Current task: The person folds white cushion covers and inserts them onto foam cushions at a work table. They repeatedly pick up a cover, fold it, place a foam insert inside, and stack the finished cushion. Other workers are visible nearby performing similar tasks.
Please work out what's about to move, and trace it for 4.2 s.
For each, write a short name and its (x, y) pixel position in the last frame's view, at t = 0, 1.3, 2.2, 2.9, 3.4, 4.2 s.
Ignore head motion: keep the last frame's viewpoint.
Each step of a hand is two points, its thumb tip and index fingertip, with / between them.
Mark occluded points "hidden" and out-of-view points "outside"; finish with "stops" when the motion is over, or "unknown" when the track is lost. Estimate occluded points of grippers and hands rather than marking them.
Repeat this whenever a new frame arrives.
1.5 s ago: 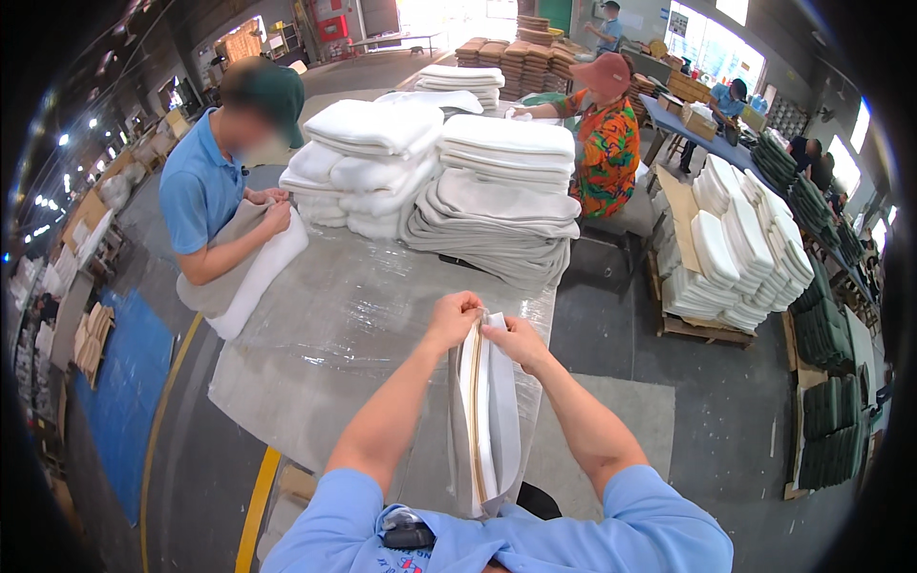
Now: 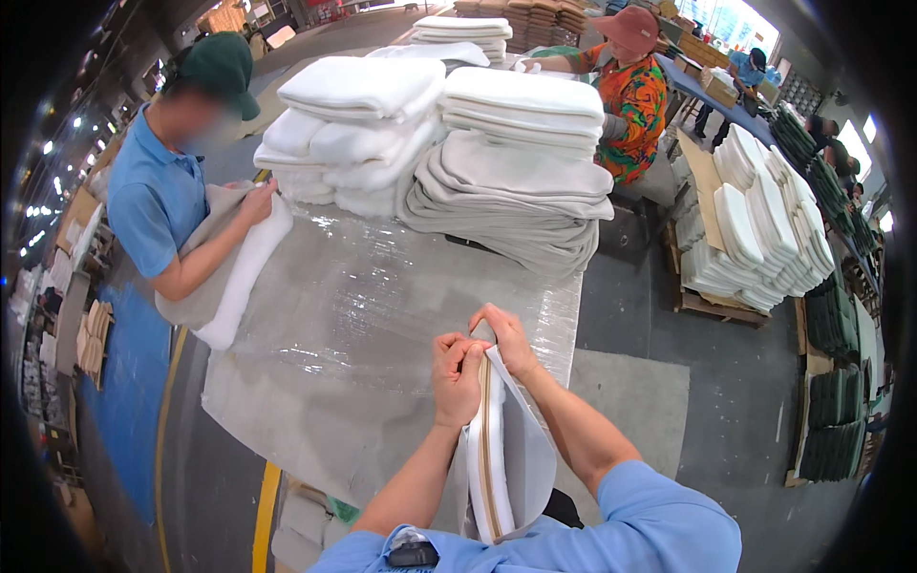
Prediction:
grey fabric-covered cushion: (502, 437) (487, 463) (464, 523) (395, 492) (456, 517) (470, 493)
left hand: (479, 346)/(487, 346) (434, 471)/(444, 376) outside/(425, 490) (269, 528)/(296, 510) (367, 544)/(380, 539) (432, 473)/(420, 480)
right hand: (487, 307)/(473, 328) (520, 342)/(458, 337) (550, 431)/(458, 401) (512, 415)/(495, 430) (520, 455)/(533, 454) (495, 424)/(492, 425)

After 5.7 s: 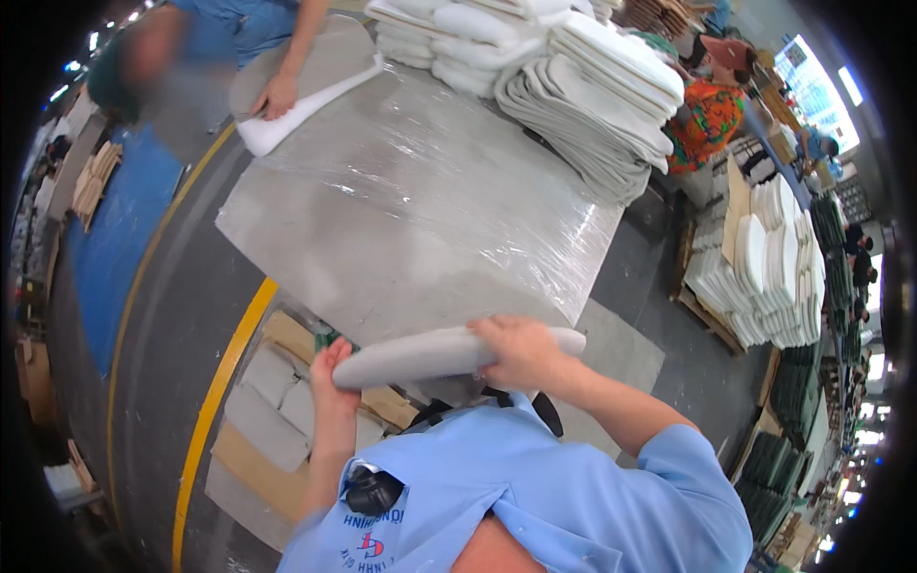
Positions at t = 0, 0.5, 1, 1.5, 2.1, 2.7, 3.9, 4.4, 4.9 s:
grey fabric-covered cushion: (451, 355) (504, 240) (491, 348) (498, 367) (489, 372) (514, 348) (468, 350) (428, 432) (355, 478)
left hand: (320, 345)/(340, 336) (459, 243)/(459, 247) (481, 322)/(469, 326) (477, 316)/(463, 317) (427, 372)/(421, 355) (415, 369)/(373, 359) (447, 501)/(455, 489) outside outside
right hand: (487, 372)/(476, 328) (535, 296)/(548, 276) (519, 407)/(525, 400) (494, 390)/(491, 357) (489, 348)/(483, 326) (542, 297)/(562, 289) (529, 353)/(511, 338) (423, 466)/(426, 453) (415, 535)/(421, 534)

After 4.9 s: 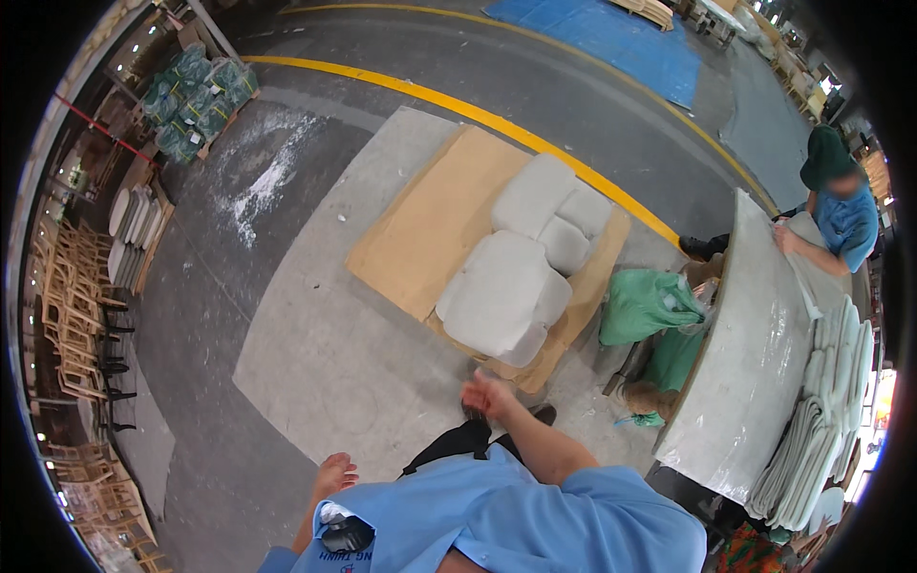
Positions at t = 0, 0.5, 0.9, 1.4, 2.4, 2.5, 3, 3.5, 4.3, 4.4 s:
left hand: (350, 456)/(349, 455) (392, 429)/(391, 429) (431, 419)/(427, 421) (543, 459)/(534, 455) (485, 438)/(483, 442) (460, 431)/(461, 436) (445, 371)/(445, 377) (527, 351)/(518, 353) (663, 433)/(655, 425) (669, 420)/(661, 414)
right hand: (473, 370)/(465, 376) (570, 405)/(569, 405) (584, 463)/(584, 459) (629, 540)/(626, 538) (654, 425)/(655, 419) (651, 420)/(654, 416) (644, 423)/(656, 415) (630, 418)/(650, 408) (679, 469)/(675, 461) (683, 470)/(679, 463)

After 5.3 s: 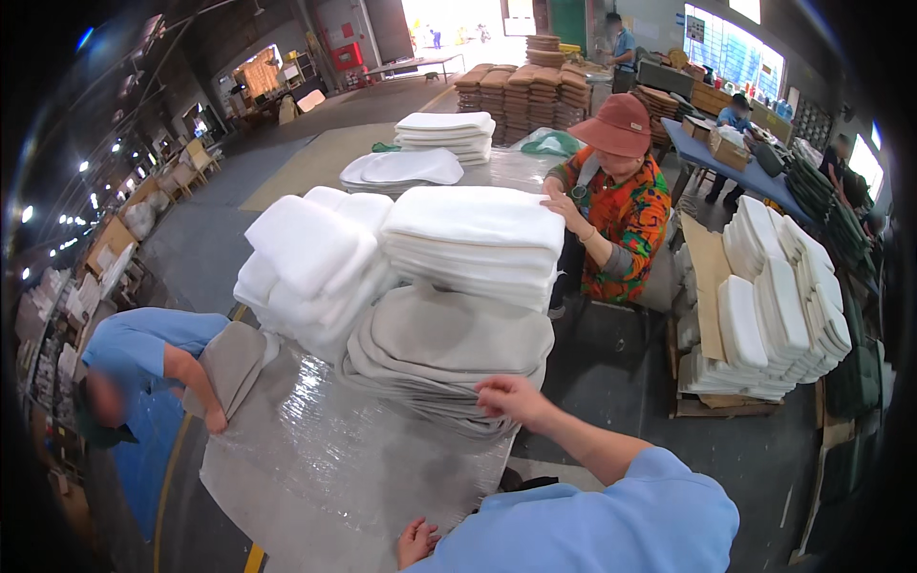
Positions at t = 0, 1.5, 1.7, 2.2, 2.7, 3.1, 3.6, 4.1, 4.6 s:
white foam cushion insert: (476, 216) (470, 219) (475, 228) (484, 282) (460, 345) (437, 388) (412, 449) (394, 522) (391, 526)
left hand: (423, 519)/(423, 513) (410, 522)/(408, 519) (414, 513)/(413, 509) (474, 382)/(470, 332) (496, 392)/(500, 360) (484, 401)/(471, 365) (366, 434)/(347, 414) (342, 506)/(343, 514) (351, 494)/(352, 498)
right hand: (482, 391)/(474, 389) (539, 202)/(532, 213) (531, 238)/(530, 234) (563, 316)/(558, 306) (566, 368)/(550, 359) (548, 394)/(530, 375) (495, 430)/(471, 403) (426, 487)/(415, 472) (409, 504)/(387, 479)

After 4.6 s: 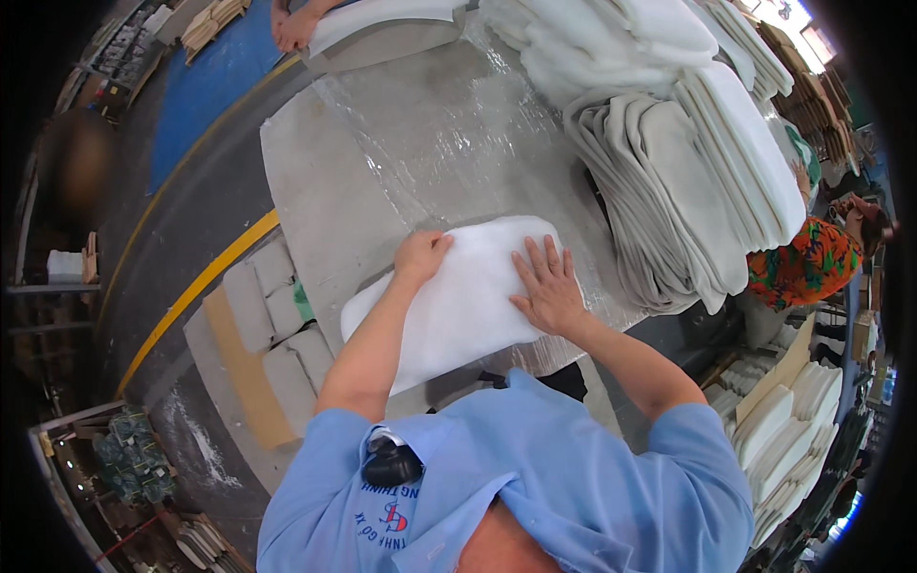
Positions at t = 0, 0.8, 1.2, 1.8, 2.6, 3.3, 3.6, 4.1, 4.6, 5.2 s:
white foam cushion insert: (456, 298) (467, 310) (460, 305) (479, 326) (466, 303) (466, 292) (467, 273) (452, 294) (457, 294) (443, 310)
left hand: (451, 239)/(443, 242) (371, 289)/(348, 270) (359, 351)/(351, 341) (334, 345)/(332, 312) (367, 406)/(289, 342) (362, 387)/(315, 333) (372, 380)/(340, 318) (379, 362)/(371, 331) (375, 359)/(384, 334) (361, 383)/(360, 357)
right hand: (513, 295)/(515, 254) (491, 233)/(497, 229) (555, 229)/(560, 215) (598, 265)/(585, 263) (594, 259)/(585, 244) (602, 237)/(583, 235) (615, 211)/(589, 207) (475, 315)/(480, 270) (563, 285)/(564, 245) (522, 235)/(518, 219)

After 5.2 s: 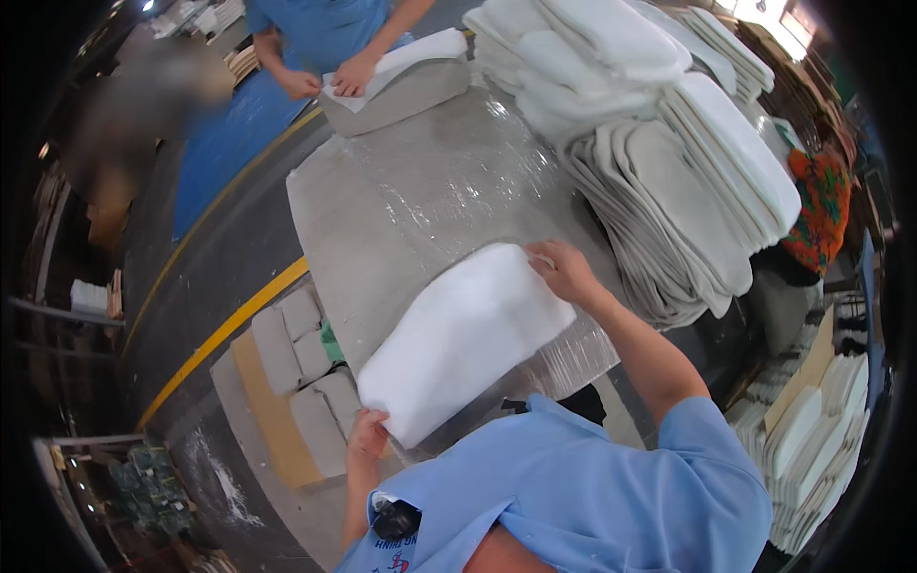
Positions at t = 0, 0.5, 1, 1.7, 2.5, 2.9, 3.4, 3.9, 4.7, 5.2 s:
white foam cushion insert: (461, 338) (467, 343) (472, 372) (518, 395) (504, 383) (503, 376) (511, 370) (510, 385) (517, 394) (500, 374)
left hand: (386, 410)/(386, 387) (402, 339)/(402, 342) (435, 406)/(431, 376) (483, 439)/(478, 411) (476, 402)/(465, 388) (457, 396)/(454, 391) (462, 379)/(453, 377) (477, 369)/(472, 360) (539, 404)/(535, 373) (508, 363)/(511, 330)
right hand: (529, 263)/(526, 250) (484, 282)/(495, 270) (549, 337)/(534, 312) (573, 390)/(569, 393) (546, 345)/(534, 329) (541, 339)/(530, 326) (536, 330)/(529, 312) (529, 352)/(540, 348) (565, 346)/(566, 356) (560, 354)/(546, 325)

